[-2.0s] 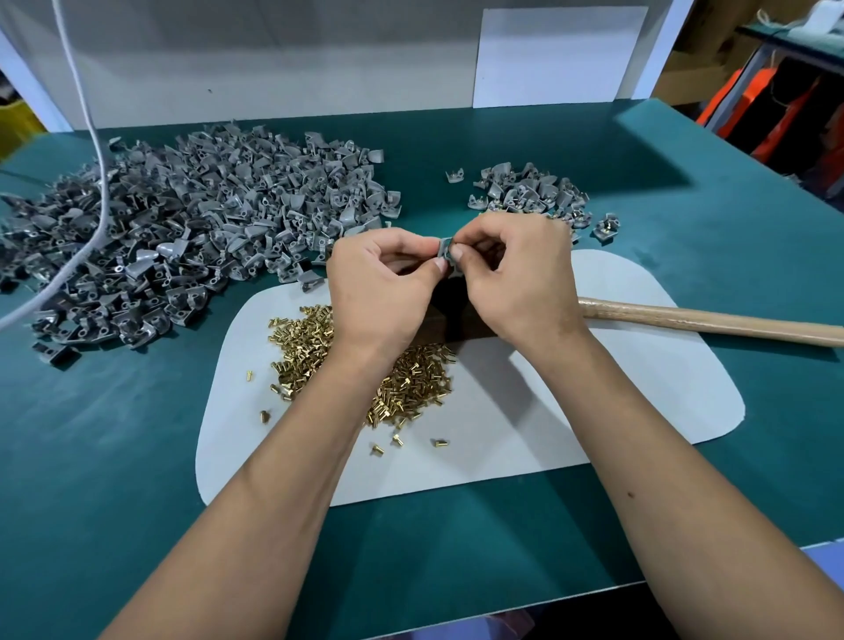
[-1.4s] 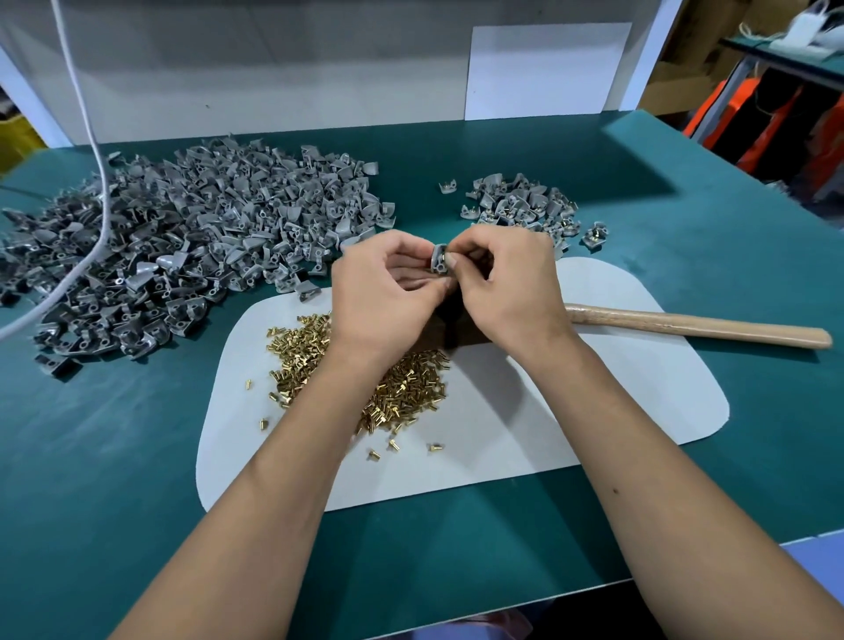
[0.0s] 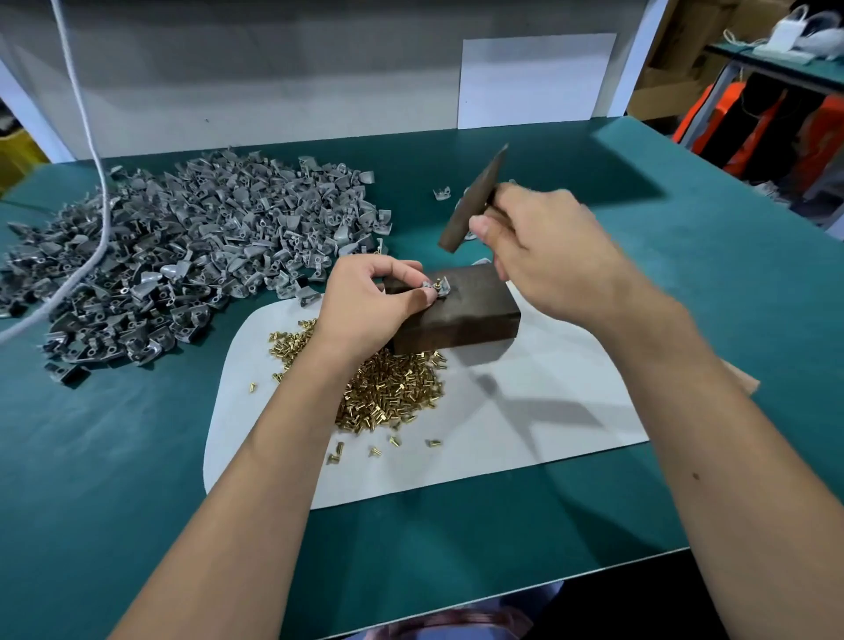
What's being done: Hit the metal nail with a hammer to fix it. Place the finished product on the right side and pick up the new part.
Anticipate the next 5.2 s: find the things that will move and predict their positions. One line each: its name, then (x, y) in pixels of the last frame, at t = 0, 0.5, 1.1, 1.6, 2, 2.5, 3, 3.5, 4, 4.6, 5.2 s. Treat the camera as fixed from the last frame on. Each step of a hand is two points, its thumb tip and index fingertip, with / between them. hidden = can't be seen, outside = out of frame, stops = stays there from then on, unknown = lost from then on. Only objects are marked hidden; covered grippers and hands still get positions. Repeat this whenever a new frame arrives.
hammer with wooden handle: (609, 290) (610, 337) (473, 196) (669, 288) (473, 183) (628, 338) (457, 202) (670, 310) (644, 320) stops
small gray plastic part: (439, 286) (432, 291) (438, 288) (437, 285) (438, 288) (428, 293) (428, 291) (425, 288) (431, 278) (504, 231) hidden
left hand: (431, 296)/(427, 290) (430, 297)/(425, 289) (433, 296)/(429, 286) (434, 294)/(428, 286) (432, 294)/(428, 286) (429, 298)/(421, 296) (423, 304)/(422, 287) (418, 294)/(423, 286) (419, 284)/(423, 277) (350, 288)/(345, 278) (324, 297)/(326, 284)
right hand: (476, 212)/(485, 229) (454, 247)/(469, 244) (468, 221)/(483, 226) (466, 230)/(483, 242) (475, 203)/(492, 217) (455, 270)/(469, 281) (453, 226)/(459, 227) (546, 277)/(550, 277) (436, 304)/(431, 268) (497, 239)/(507, 224) (403, 249)/(381, 233)

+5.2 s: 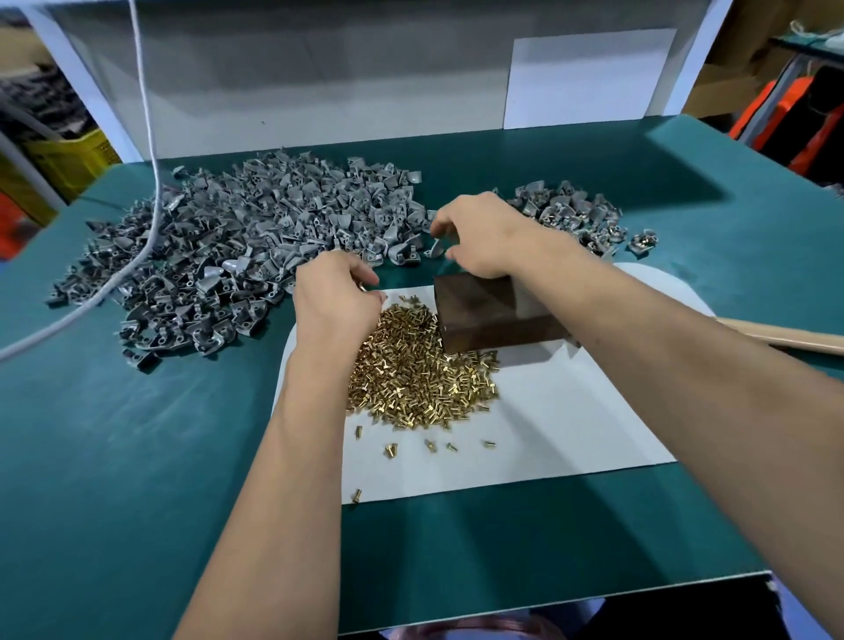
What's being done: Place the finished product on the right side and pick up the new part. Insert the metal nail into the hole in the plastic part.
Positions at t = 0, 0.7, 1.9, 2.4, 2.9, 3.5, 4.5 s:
small gray plastic part: hidden (320, 247) (483, 259) (487, 263) (488, 262) (494, 272) (490, 242)
left hand: (375, 293)/(378, 280) (332, 238)/(312, 227) (479, 276)/(479, 257) (483, 278)/(481, 260) (482, 277)/(482, 259) (486, 280)/(483, 270) (482, 260)/(476, 255)
right hand: (454, 248)/(432, 231) (380, 285)/(374, 278) (501, 259)/(514, 236) (502, 259)/(517, 238) (501, 261)/(521, 240) (505, 270)/(520, 250) (509, 243)/(506, 245)

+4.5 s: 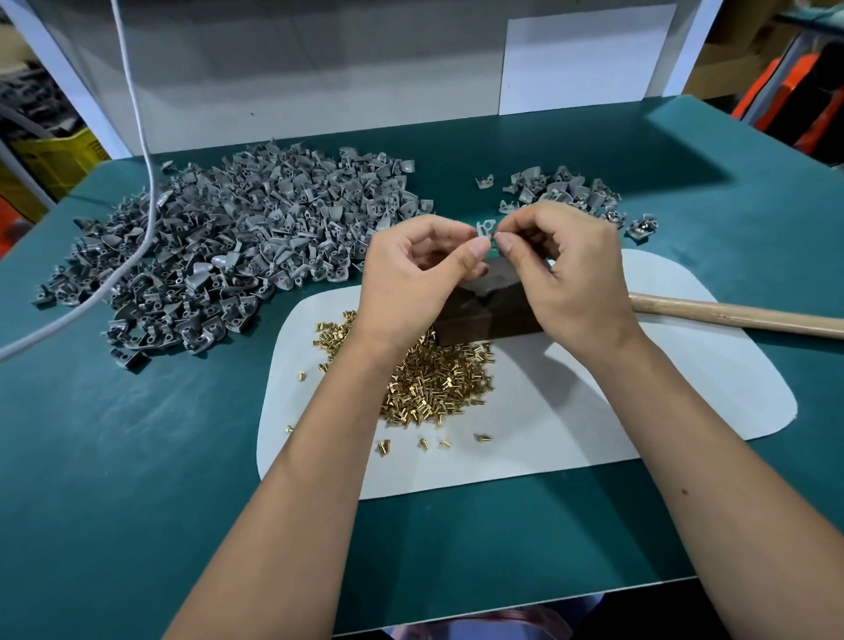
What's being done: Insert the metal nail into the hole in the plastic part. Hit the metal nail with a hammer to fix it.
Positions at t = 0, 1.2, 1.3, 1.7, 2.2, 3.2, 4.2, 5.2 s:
hammer with wooden handle: (719, 313) (719, 313) (719, 313) (726, 320) (692, 301) (700, 326) (748, 339) (773, 293)
small gray plastic part: (485, 231) (490, 269) (491, 276) stops
small brass nail: (494, 238) (496, 268) (497, 274) (487, 278) (488, 278) hidden hidden hidden
left hand: (478, 250)/(472, 245) (489, 280)/(484, 262) (491, 281)/(487, 272) (481, 288)/(478, 277) (478, 290)/(476, 284) (483, 290)/(480, 280) (481, 288)/(478, 280) (477, 281)/(486, 277)
right hand: (505, 231)/(502, 234) (503, 261)/(495, 267) (526, 244)/(522, 254) (591, 310)/(600, 302) (531, 249)/(546, 272) (508, 251)/(526, 269) (511, 243)/(530, 261) (589, 276)/(595, 272)

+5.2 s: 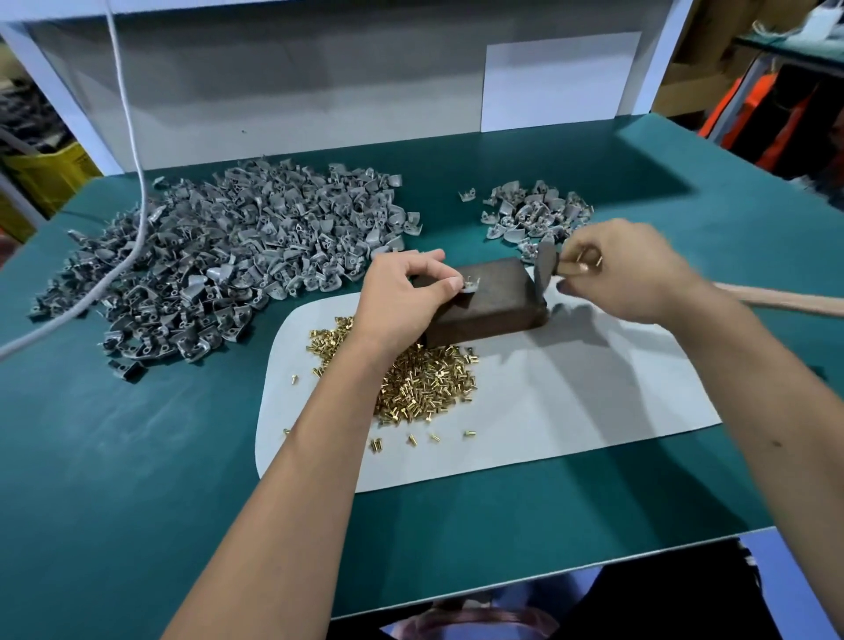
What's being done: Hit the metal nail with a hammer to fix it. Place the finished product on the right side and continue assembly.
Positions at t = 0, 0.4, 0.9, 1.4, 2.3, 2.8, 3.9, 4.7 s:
hammer with wooden handle: (719, 292) (643, 297) stops
small gray plastic part: (470, 284) (469, 277) (499, 242) hidden hidden hidden hidden hidden
small gray plastic part: hidden hidden hidden hidden (278, 237) (243, 250) (406, 230) (451, 252)
small brass nail: hidden hidden hidden (339, 486) (339, 486) (339, 483) (448, 252) (457, 257)
left hand: (460, 287)/(469, 282) (459, 281)/(466, 281) (387, 247)/(391, 258) (352, 278)/(363, 261) (279, 245)/(282, 238) (240, 250)/(240, 244) (403, 254)/(409, 226) (451, 276)/(445, 244)
right hand: (564, 281)/(569, 277) (556, 272)/(533, 263) (478, 246)/(508, 254) (449, 250)/(452, 242) (337, 325)/(330, 306) (335, 487)/(317, 475) (448, 247)/(445, 258) (465, 250)/(461, 252)

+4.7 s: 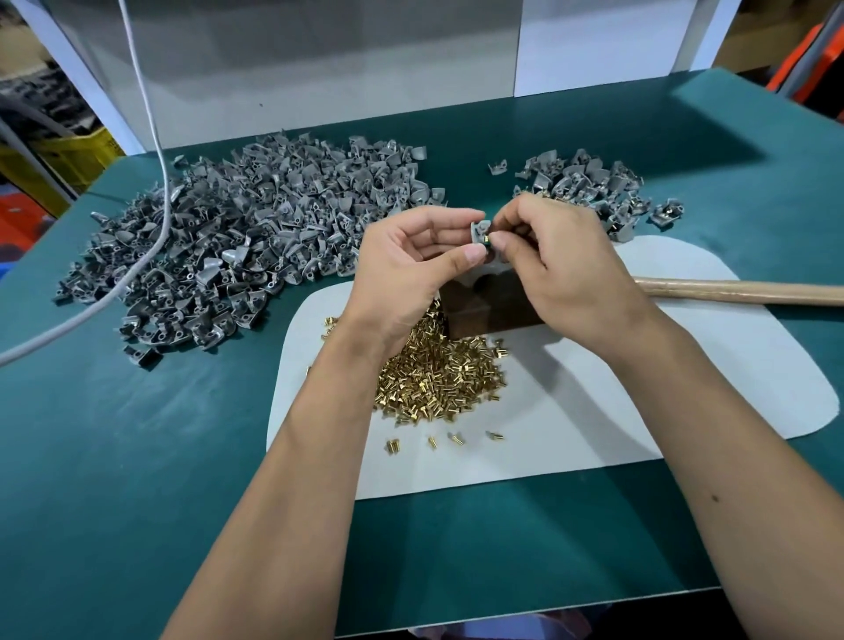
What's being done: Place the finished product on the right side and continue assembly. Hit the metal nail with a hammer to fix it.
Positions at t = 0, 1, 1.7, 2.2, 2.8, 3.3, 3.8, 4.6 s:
hammer with wooden handle: (725, 290) (725, 290) (725, 290) (725, 290) (725, 290) (725, 290) (725, 290) (777, 269)
small gray plastic part: (480, 234) (483, 222) (476, 225) (492, 226) (502, 234) (494, 240) (494, 242) (507, 265)
small brass nail: (487, 239) (491, 227) (488, 225) (499, 228) (508, 233) (499, 242) (500, 245) (506, 261)
left hand: (479, 261)/(474, 225) (481, 248)/(471, 215) (452, 214)/(473, 224) (484, 245)/(484, 226) (495, 252)/(497, 234) (507, 263)/(492, 244) (505, 264)/(491, 245) (493, 267)/(497, 255)
right hand: (496, 231)/(491, 234) (507, 227)/(497, 224) (504, 215)/(499, 218) (509, 218)/(503, 223) (516, 229)/(506, 229) (512, 233)/(499, 237) (513, 237)/(498, 242) (628, 231)/(629, 237)

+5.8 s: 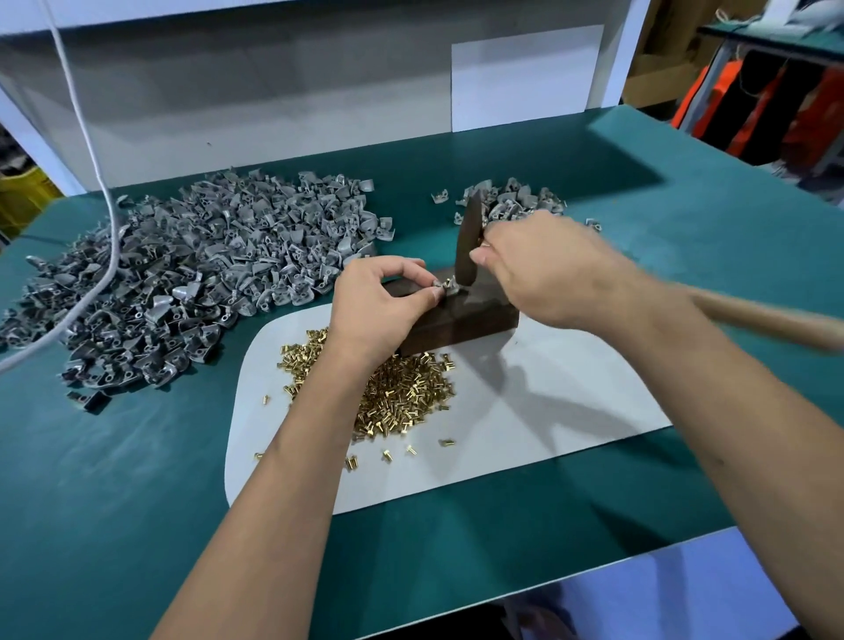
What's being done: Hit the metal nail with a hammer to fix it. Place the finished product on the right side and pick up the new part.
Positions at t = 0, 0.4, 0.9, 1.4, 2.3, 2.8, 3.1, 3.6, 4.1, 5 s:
hammer with wooden handle: (686, 298) (690, 282) (620, 326) (637, 278) (661, 286) (644, 287) stops
small gray plastic part: (448, 286) (450, 284) (446, 290) (446, 284) (448, 278) (441, 256) (494, 218) hidden hidden hidden
small gray plastic part: hidden hidden hidden hidden hidden hidden hidden (310, 261) (171, 267) (207, 252)
small brass nail: hidden hidden hidden hidden hidden hidden hidden hidden (243, 405) (276, 355)
left hand: (441, 294)/(439, 286) (443, 290)/(441, 283) (440, 293)/(436, 284) (442, 288)/(436, 283) (437, 278)/(442, 283) (408, 258)/(416, 262) (331, 274)/(339, 267) (320, 272)/(319, 261) (186, 282)/(166, 265) (219, 267)/(208, 254)
right hand: (473, 244)/(495, 261) (470, 217)/(492, 236) (465, 255)/(482, 274) (483, 207)/(494, 227) (540, 290)/(524, 288) (433, 264)/(432, 247) (487, 228)/(487, 209) (337, 288)/(332, 284) (242, 435)/(261, 400) (279, 349)/(274, 353)

